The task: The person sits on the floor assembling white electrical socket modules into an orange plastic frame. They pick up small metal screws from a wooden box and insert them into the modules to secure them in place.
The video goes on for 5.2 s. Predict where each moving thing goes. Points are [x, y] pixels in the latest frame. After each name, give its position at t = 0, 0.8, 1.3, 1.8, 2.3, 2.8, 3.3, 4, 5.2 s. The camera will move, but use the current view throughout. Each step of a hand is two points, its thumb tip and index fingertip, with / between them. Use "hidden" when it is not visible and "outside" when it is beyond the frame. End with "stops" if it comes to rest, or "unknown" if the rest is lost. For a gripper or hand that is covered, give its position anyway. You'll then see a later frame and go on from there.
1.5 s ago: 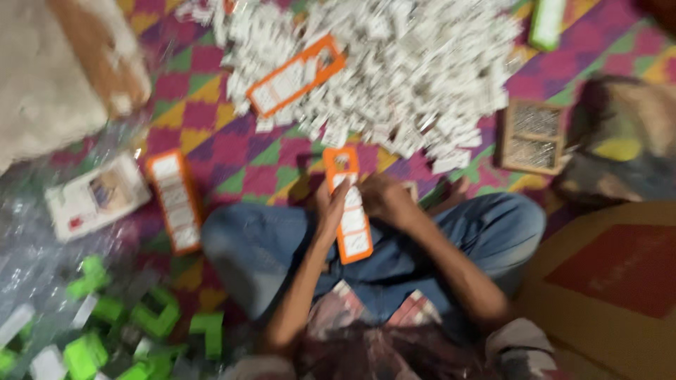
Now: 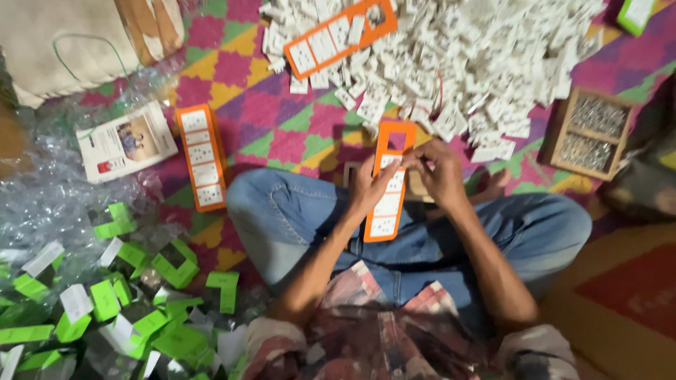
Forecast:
orange plastic frame with white socket modules: [389, 182] [395, 178] [397, 179] [399, 174] [397, 175] [378, 172] [376, 163] stops
left hand: [396, 163]/[393, 155] [414, 170]/[384, 133] [419, 188]/[404, 144] [415, 180]/[407, 145] [411, 184]/[400, 150] [372, 168]/[374, 148] [361, 154]/[379, 142] [369, 147]/[388, 133] [372, 147]/[374, 126]
right hand: [411, 161]/[413, 156] [413, 155]/[415, 154] [414, 152]/[418, 152] [418, 148]/[417, 148] [408, 164]/[407, 150] [599, 119]/[603, 118] [599, 141]/[613, 139] [576, 137]/[587, 141] [590, 134]/[603, 133]

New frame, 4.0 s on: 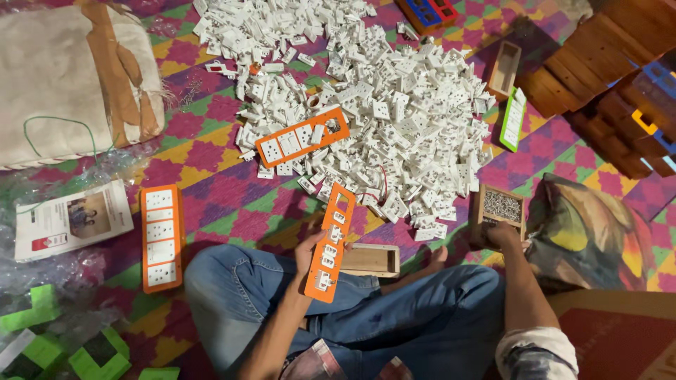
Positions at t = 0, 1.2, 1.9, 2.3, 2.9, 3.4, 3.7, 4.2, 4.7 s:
orange plastic frame with white socket modules: [330, 243] [332, 243] [331, 243] [332, 243] [334, 247] [337, 257] [347, 259] stops
small metal screw: hidden hidden hidden hidden hidden [382, 231] [359, 245] hidden hidden
left hand: [322, 231]/[338, 220] [325, 232]/[326, 214] [325, 232]/[326, 214] [326, 232]/[326, 214] [330, 235]/[333, 218] [333, 254]/[334, 235] [346, 260]/[347, 240] [349, 257]/[351, 237] [348, 254]/[351, 237]
right hand: [480, 227]/[489, 231] [490, 226]/[498, 225] [482, 232]/[493, 226] [477, 227]/[485, 231] [490, 193]/[494, 187] [389, 233]/[389, 232] [365, 242]/[367, 240] [373, 240]/[368, 235] [369, 240]/[369, 235]

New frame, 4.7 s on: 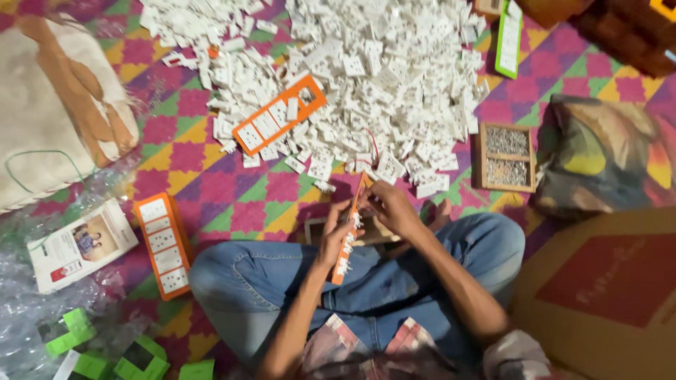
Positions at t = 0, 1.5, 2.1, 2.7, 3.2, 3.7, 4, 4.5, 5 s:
right hand: [368, 203]/[367, 197] [355, 205]/[359, 197] [355, 203]/[358, 195] [358, 203]/[356, 195] [356, 203]/[357, 195] stops

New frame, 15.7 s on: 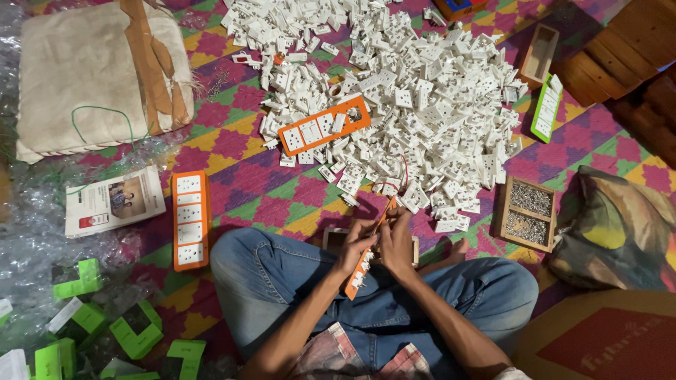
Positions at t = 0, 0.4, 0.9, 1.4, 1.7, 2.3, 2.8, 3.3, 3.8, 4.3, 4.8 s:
orange plastic frame with white socket modules: [371, 247] [372, 247] [368, 257] [383, 247] [387, 242] [386, 242] [388, 246] [390, 242] [387, 244] [384, 244] [379, 240]
left hand: [373, 236]/[375, 224] [375, 240]/[377, 228] [375, 250]/[376, 234] [389, 267]/[364, 220] [373, 258]/[358, 226] [358, 247]/[364, 237] [376, 258]/[372, 245] [384, 265]/[368, 239] [385, 263]/[367, 239] [384, 262]/[368, 240] [387, 267]/[363, 231]
right hand: [386, 220]/[393, 214] [389, 220]/[394, 215] [387, 226]/[391, 222] [397, 221]/[397, 212] [406, 220]/[403, 212] [400, 222]/[404, 212] [391, 231]/[406, 218] [389, 228]/[403, 216] [400, 222]/[403, 213] [392, 230]/[402, 212] [416, 218]/[394, 212]

